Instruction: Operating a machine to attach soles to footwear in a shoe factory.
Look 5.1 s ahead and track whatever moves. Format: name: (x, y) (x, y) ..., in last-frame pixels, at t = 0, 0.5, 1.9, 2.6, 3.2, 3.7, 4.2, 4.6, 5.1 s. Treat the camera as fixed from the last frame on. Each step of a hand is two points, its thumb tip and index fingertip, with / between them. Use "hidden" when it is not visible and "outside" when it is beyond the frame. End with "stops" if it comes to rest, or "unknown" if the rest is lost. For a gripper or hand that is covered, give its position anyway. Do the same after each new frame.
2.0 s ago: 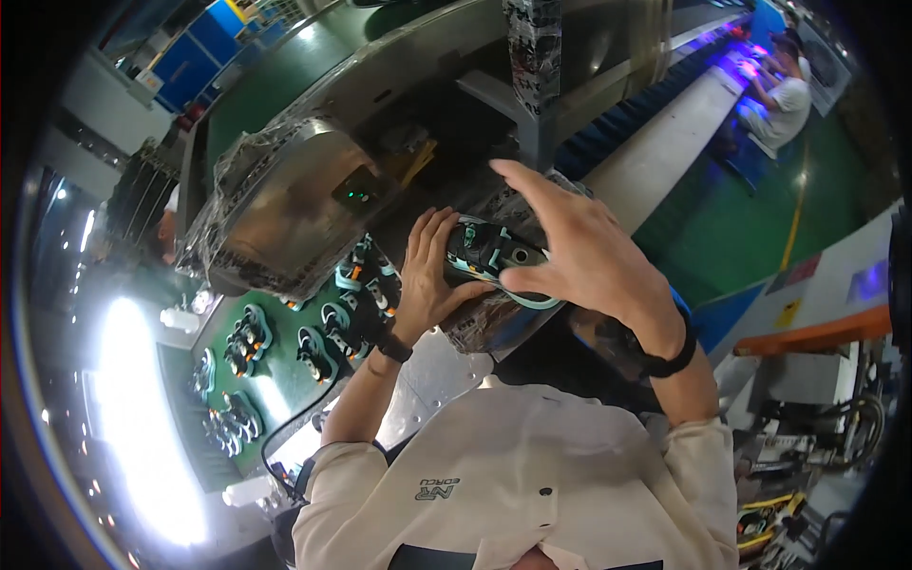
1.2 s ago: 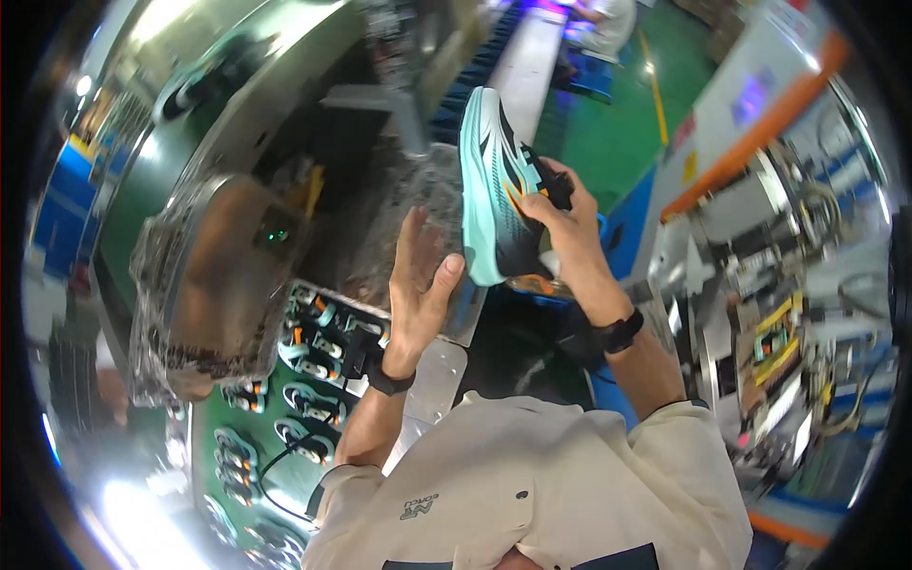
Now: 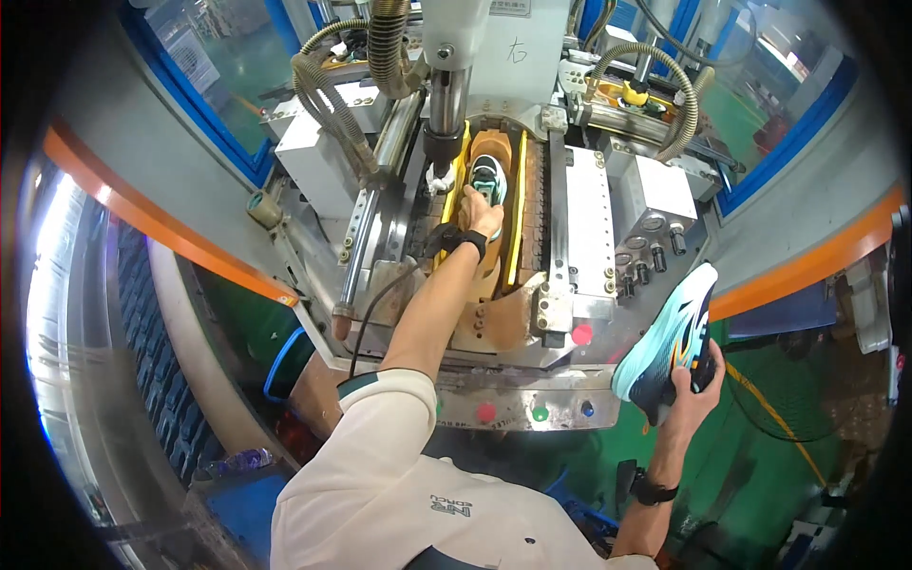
teal and black sneaker: (670, 346) (515, 200) hidden hidden hidden hidden hidden hidden hidden
teal and black sneaker: (487, 185) (428, 327) outside outside stops
teal and black sneaker: hidden hidden hidden hidden hidden hidden (289, 532) (594, 365) (670, 317)
teal and black sneaker: hidden hidden hidden hidden hidden hidden (532, 256) (532, 256) (487, 186)
left hand: (501, 206)/(470, 190) (410, 365)/(411, 343) outside outside outside outside (292, 489)/(291, 445) (507, 299)/(484, 271) (493, 212)/(477, 204)
right hand: (682, 364)/(708, 335) (516, 176)/(539, 171) (256, 422)/(245, 415) unknown

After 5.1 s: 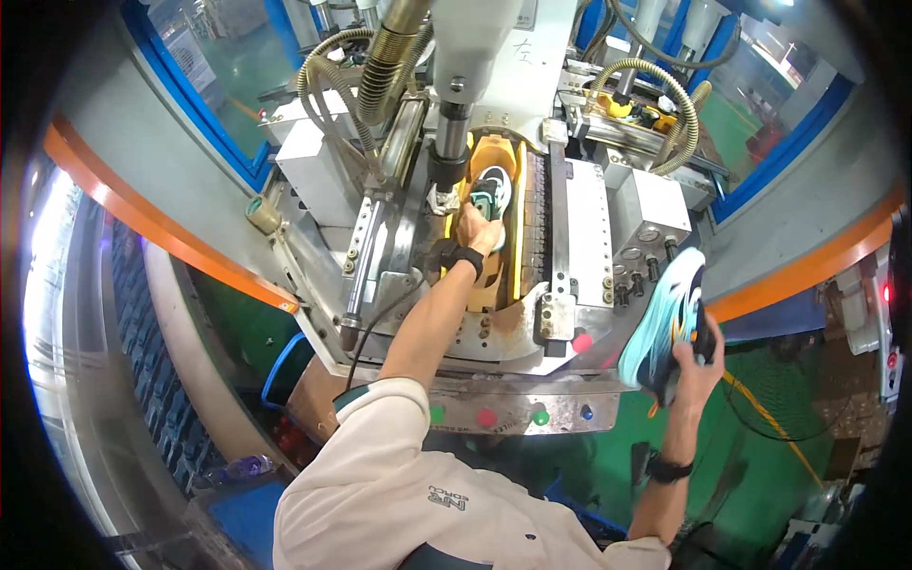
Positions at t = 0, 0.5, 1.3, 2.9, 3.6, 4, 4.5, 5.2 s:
teal and black sneaker: (667, 328) (495, 210) (443, 262) (443, 262) hidden hidden hidden hidden
teal and black sneaker: (489, 197) (375, 369) (316, 462) outside outside outside outside hidden
left hand: (493, 221)/(476, 212) (376, 416)/(376, 388) (321, 497)/(319, 492) (385, 565)/(385, 558) outside outside outside outside
right hand: (681, 341)/(704, 311) (500, 189)/(520, 180) (416, 394)/(414, 386) (499, 18)/(492, 15) unknown

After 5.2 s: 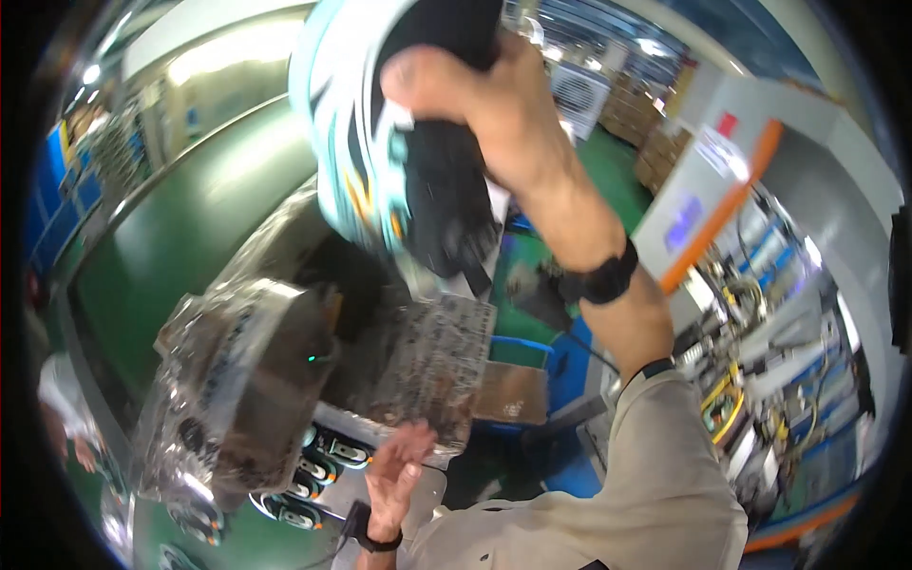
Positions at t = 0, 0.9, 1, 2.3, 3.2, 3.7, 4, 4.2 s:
teal and black sneaker: (399, 135) (730, 467) (733, 472) (707, 412) (720, 409) hidden hidden hidden
teal and black sneaker: hidden (746, 412) (746, 412) (656, 386) (498, 527) (261, 509) (207, 470) (204, 460)
left hand: (415, 469)/(404, 426) (727, 443)/(719, 431) (729, 439)/(718, 426) (630, 408)/(616, 397) (491, 534)/(479, 528) (272, 513)/(266, 509) (217, 469)/(217, 468) (248, 472)/(243, 470)
right hand: (393, 119)/(377, 72) (732, 477)/(740, 470) (735, 482)/(744, 475) (715, 404)/(723, 407) (612, 441)/(611, 435) (490, 292)/(491, 285) (477, 274)/(489, 279) (482, 273)/(497, 277)

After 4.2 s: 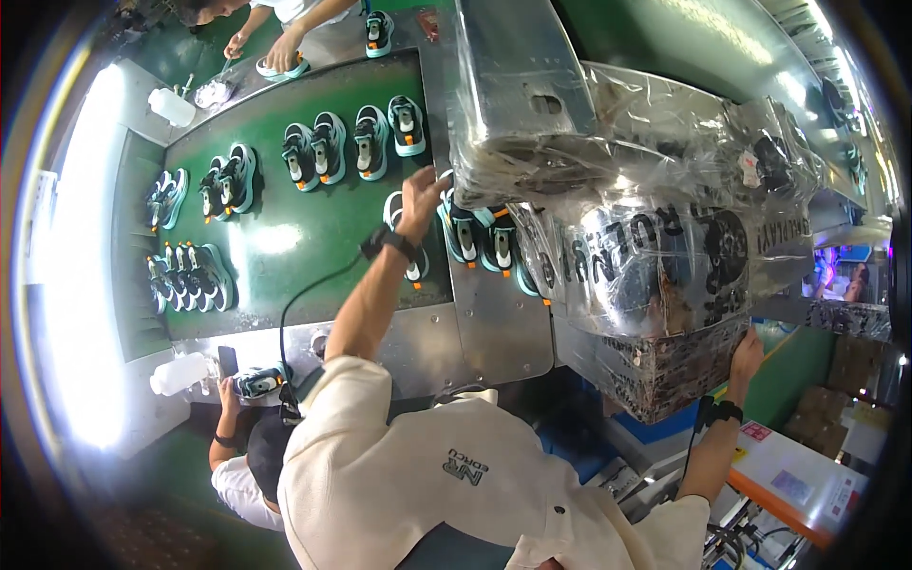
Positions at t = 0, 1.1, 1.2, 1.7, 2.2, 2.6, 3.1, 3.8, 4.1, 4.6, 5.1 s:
left hand: (436, 179)/(429, 169) (429, 436)/(435, 431) (431, 446)/(438, 439) (455, 499)/(456, 489) (469, 547)/(472, 539) (479, 501)/(483, 492) (522, 408)/(527, 398) (540, 428)/(523, 417) (543, 427)/(531, 420) (560, 393)/(555, 388) (494, 390)/(484, 388)
right hand: (754, 324)/(748, 333) (736, 301)/(726, 308) (736, 301)/(726, 306) (729, 306)/(730, 297) (730, 301)/(724, 301) (731, 314)/(733, 307) (595, 425)/(587, 426) (610, 444)/(601, 439) (605, 438)/(598, 431) (623, 412)/(625, 411) (566, 411)/(566, 409)

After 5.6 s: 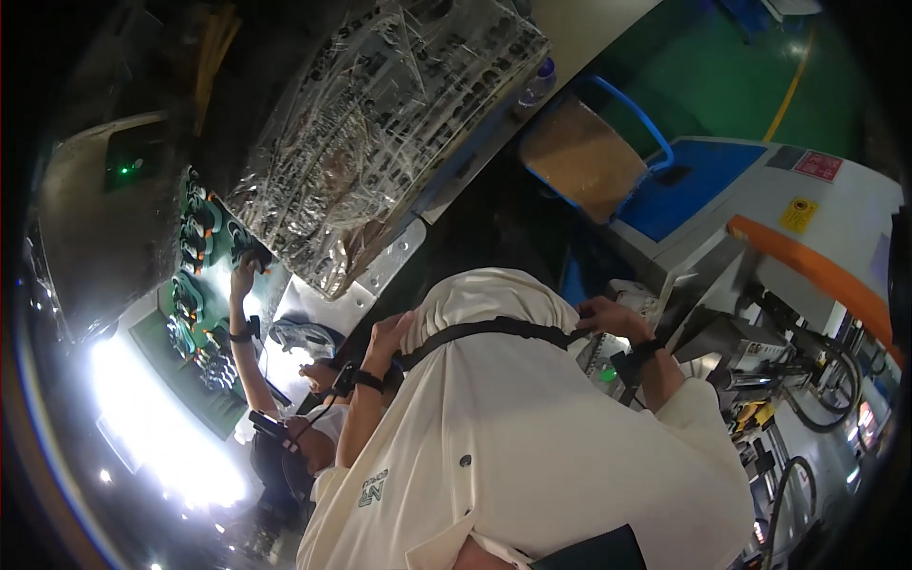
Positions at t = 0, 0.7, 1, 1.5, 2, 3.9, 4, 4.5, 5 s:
teal and black sneaker: hidden hidden hidden hidden hidden (537, 550) (596, 542) (638, 522) (643, 516)
teal and black sneaker: hidden hidden hidden hidden hidden (723, 411) (723, 411) (723, 411) (732, 392)
left hand: (408, 319)/(404, 318) (367, 297)/(366, 296) (354, 280)/(347, 271) (302, 259)/(285, 240) (370, 131)/(356, 90) (532, 495)/(585, 435) (601, 490)/(650, 449) (689, 459)/(705, 429) (712, 400)/(729, 384)
right hand: (575, 326)/(568, 321) (551, 276)/(558, 272) (555, 254)/(558, 249) (532, 220)/(517, 200) unknown

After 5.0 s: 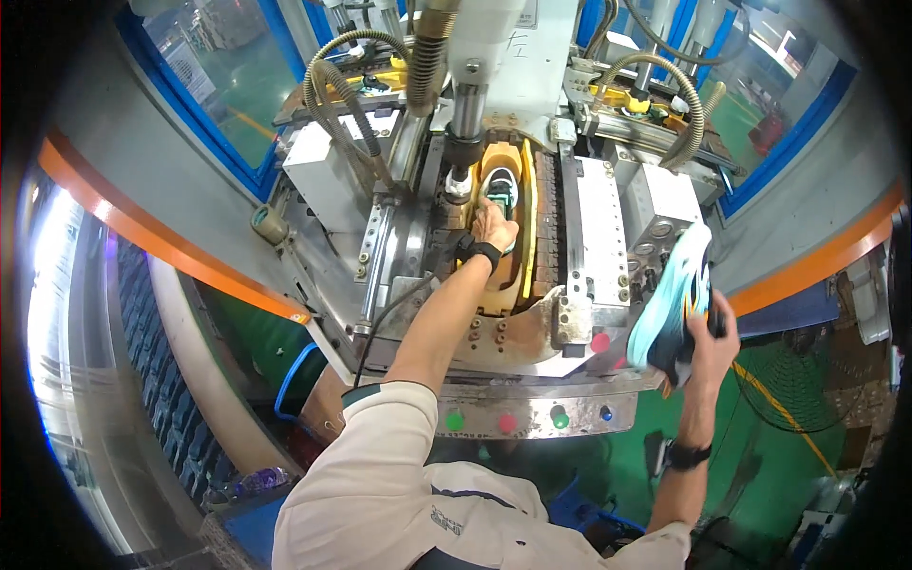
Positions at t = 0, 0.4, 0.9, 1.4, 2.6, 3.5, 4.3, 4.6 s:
teal and black sneaker: (673, 306) (541, 210) (498, 223) (503, 220) hidden hidden hidden hidden
teal and black sneaker: (499, 197) (456, 321) (321, 476) (396, 539) outside hidden hidden hidden
teal and black sneaker: hidden hidden hidden hidden hidden (155, 567) (176, 521) (274, 455)
left hand: (516, 223)/(491, 206) (431, 347)/(439, 328) (337, 510)/(328, 502) (407, 554)/(404, 544) outside outside (223, 569)/(200, 546) (297, 519)/(270, 499)
right hand: (697, 317)/(713, 294) (539, 188)/(561, 177) (485, 214)/(499, 185) (440, 394)/(433, 389) (174, 499)/(171, 493) unknown

